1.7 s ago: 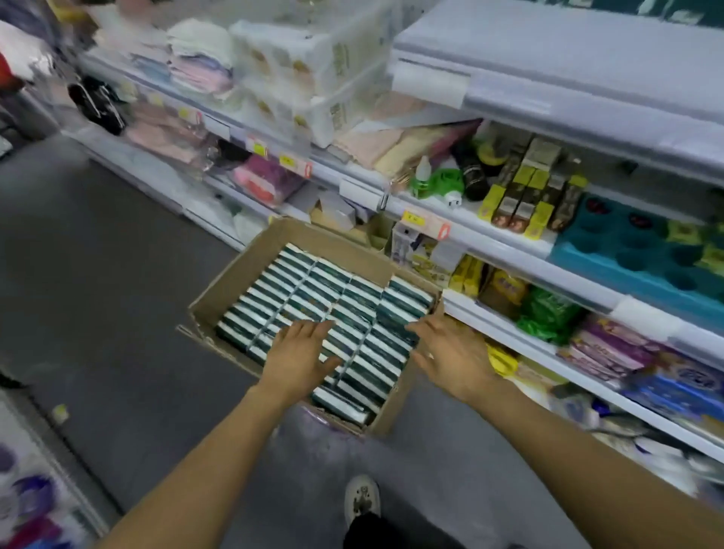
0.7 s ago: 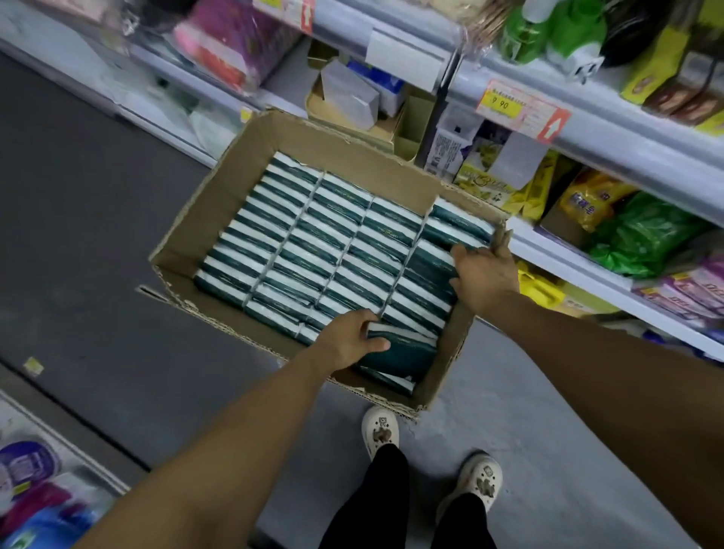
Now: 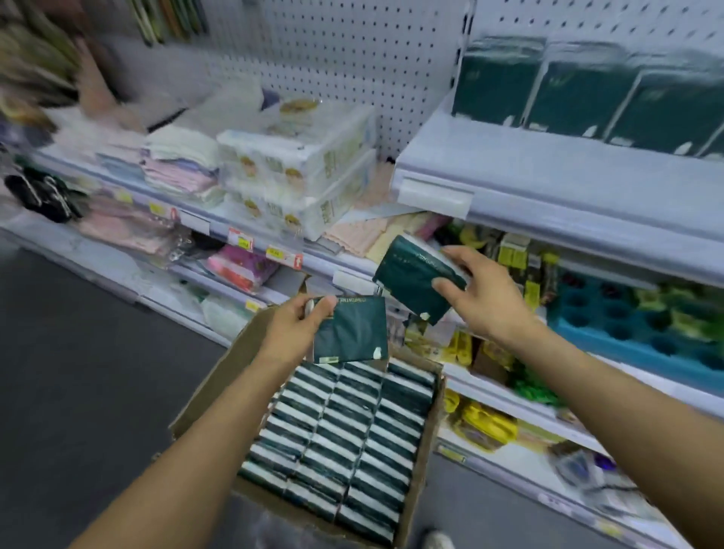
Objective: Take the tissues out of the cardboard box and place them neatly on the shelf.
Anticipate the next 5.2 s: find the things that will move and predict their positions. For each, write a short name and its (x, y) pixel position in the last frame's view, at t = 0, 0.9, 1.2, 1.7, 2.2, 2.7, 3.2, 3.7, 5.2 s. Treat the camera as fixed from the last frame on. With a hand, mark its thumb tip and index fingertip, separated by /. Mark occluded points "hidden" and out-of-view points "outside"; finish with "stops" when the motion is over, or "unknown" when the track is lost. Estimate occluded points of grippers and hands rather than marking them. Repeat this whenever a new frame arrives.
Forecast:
dark green tissue pack: (419, 277) (484, 109) (482, 98) (489, 97) stops
dark green tissue pack: (350, 329) (424, 119) (413, 112) (463, 113) (587, 121) (565, 110) (570, 108) stops
left hand: (336, 292)/(330, 310) (397, 83)/(401, 100) (391, 75)/(392, 93) (453, 78)/(453, 79) (487, 113)/(499, 40) (484, 114)/(497, 53) (482, 126)/(489, 58) (373, 300)/(383, 250) (378, 360)/(377, 350)
right hand: (435, 277)/(438, 251) (491, 120)/(507, 77) (495, 111)/(511, 71) (456, 117)/(460, 66) (591, 129)/(602, 84) (573, 114)/(581, 71) (552, 114)/(576, 63) (424, 307)/(434, 273) (411, 405)/(413, 391)

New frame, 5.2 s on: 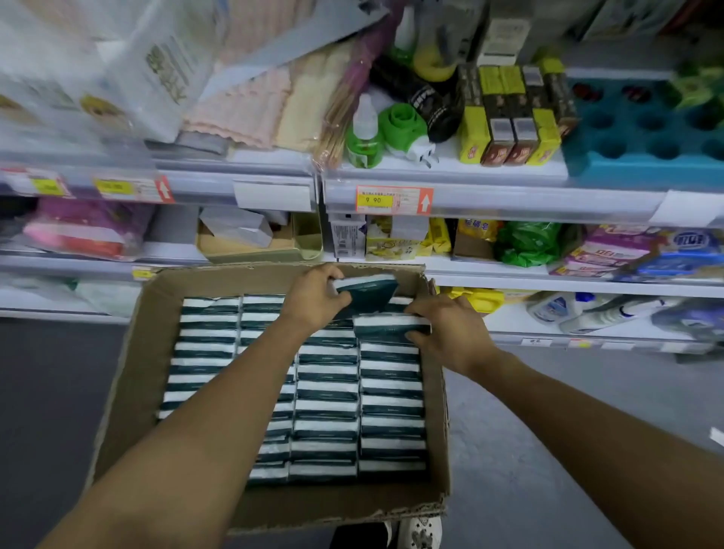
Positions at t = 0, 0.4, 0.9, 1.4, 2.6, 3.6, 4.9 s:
dark green tissue pack: (391, 328) (400, 295) outside hidden outside stops
dark green tissue pack: (364, 294) (313, 293) (310, 75) outside outside outside outside
left hand: (347, 291)/(341, 279) (299, 257)/(293, 244) outside unknown
right hand: (410, 333)/(406, 315) (425, 284)/(426, 253) outside unknown

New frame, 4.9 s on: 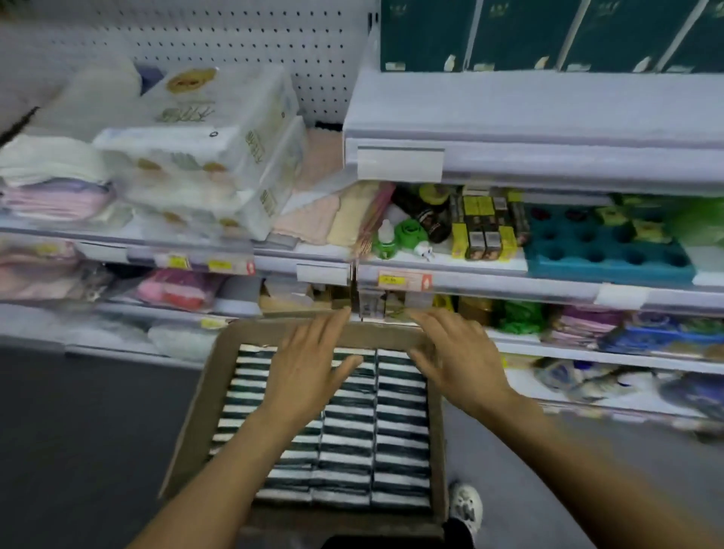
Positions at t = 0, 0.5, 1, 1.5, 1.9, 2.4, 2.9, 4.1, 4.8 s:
dark green tissue pack: hidden (397, 393) (397, 393) (397, 384) (399, 359) (446, 301) outside outside outside
dark green tissue pack: hidden (350, 392) (350, 392) (352, 382) (343, 362) (368, 305) (660, 252) outside outside
left hand: (361, 354)/(345, 309) (342, 422)/(339, 405) (343, 395)/(347, 385) (345, 393)/(348, 382) (333, 354)/(328, 346) (346, 281)/(350, 274) (603, 202)/(630, 199) outside outside
right hand: (409, 348)/(408, 313) (403, 415)/(403, 415) (410, 397)/(405, 397) (410, 391)/(406, 387) (410, 352)/(413, 344) (462, 286)/(456, 264) outside outside outside

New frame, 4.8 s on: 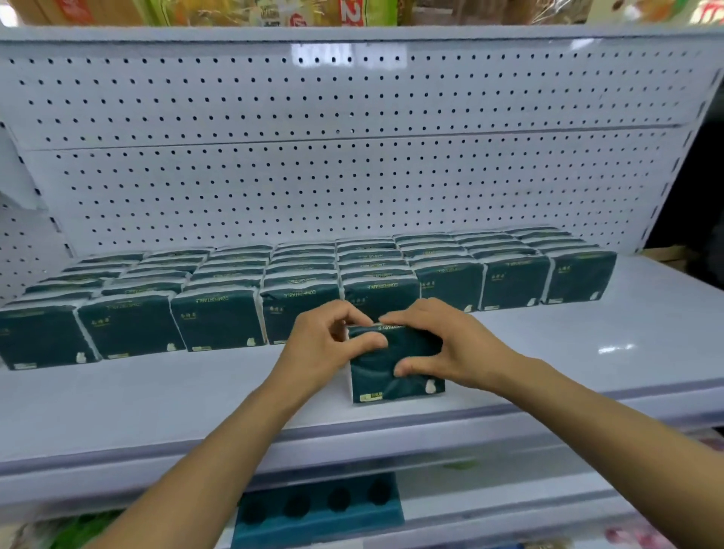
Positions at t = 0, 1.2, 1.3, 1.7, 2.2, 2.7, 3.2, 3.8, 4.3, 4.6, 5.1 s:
dark green tissue pack: (396, 362) (453, 299) stops
left hand: (388, 338)/(371, 331) (399, 313)/(384, 253) (405, 323)/(383, 263) (344, 501)/(310, 434) outside outside outside outside outside outside (173, 548)/(194, 531)
right hand: (392, 369)/(379, 315) (458, 308)/(455, 264) (456, 315)/(457, 271) (407, 446)/(391, 394) outside outside outside outside outside outside (367, 518)/(355, 490)

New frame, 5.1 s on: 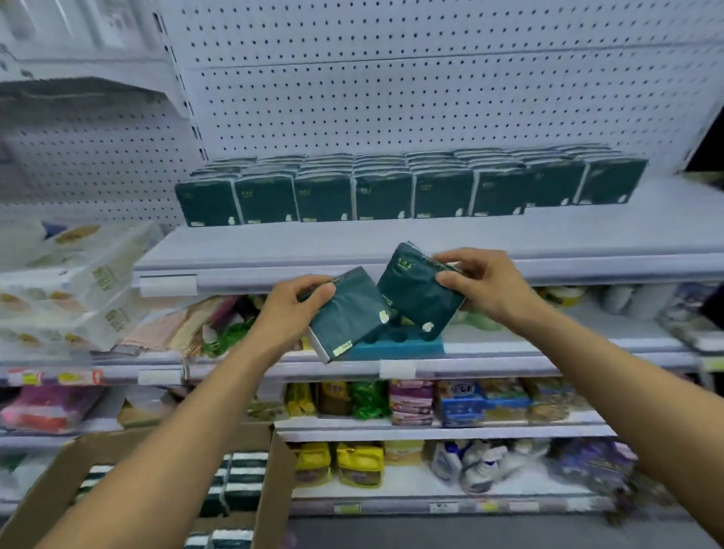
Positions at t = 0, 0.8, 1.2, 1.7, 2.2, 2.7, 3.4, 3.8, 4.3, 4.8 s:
dark green tissue pack: (421, 290) (600, 213) (573, 194) (558, 189) (562, 185) (562, 185) (562, 185) (562, 185) (562, 185) hidden
dark green tissue pack: (348, 314) (550, 224) (538, 213) (536, 209) (588, 212) (610, 210) (612, 188) (623, 184) (623, 184) hidden
left hand: (331, 285)/(340, 282) (528, 193)/(531, 196) (520, 186)/(526, 188) (519, 170)/(525, 188) (591, 179)/(581, 193) (597, 189)/(590, 164) (553, 200)/(566, 154) (571, 191)/(570, 144) (503, 279)/(478, 236) (259, 412)/(232, 365)
right hand: (440, 276)/(434, 262) (607, 219)/(607, 187) (585, 198)/(583, 171) (571, 191)/(569, 169) (586, 213)/(579, 178) (627, 206)/(619, 182) (630, 182)/(629, 158) (621, 180)/(634, 148) (542, 258)/(535, 225) (297, 378)/(292, 342)

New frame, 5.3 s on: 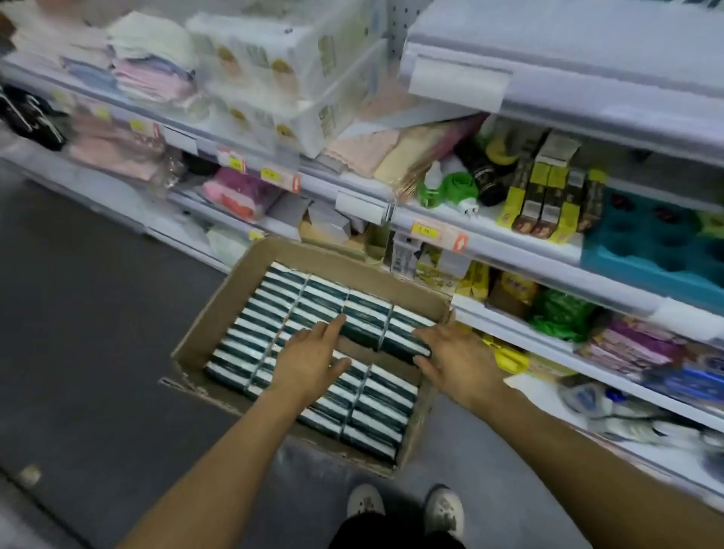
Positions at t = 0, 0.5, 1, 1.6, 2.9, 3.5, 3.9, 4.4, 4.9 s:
dark green tissue pack: (394, 381) (394, 381) (393, 373) (416, 295) outside outside outside outside outside
dark green tissue pack: (345, 364) (345, 364) (351, 361) (346, 299) outside outside outside outside outside
left hand: (351, 354)/(341, 309) (346, 361)/(352, 337) (338, 358)/(349, 345) (335, 286)/(332, 268) outside outside outside outside outside
right hand: (413, 355)/(412, 331) (392, 373)/(402, 377) (402, 374)/(397, 373) (420, 279)/(424, 268) outside outside outside outside outside

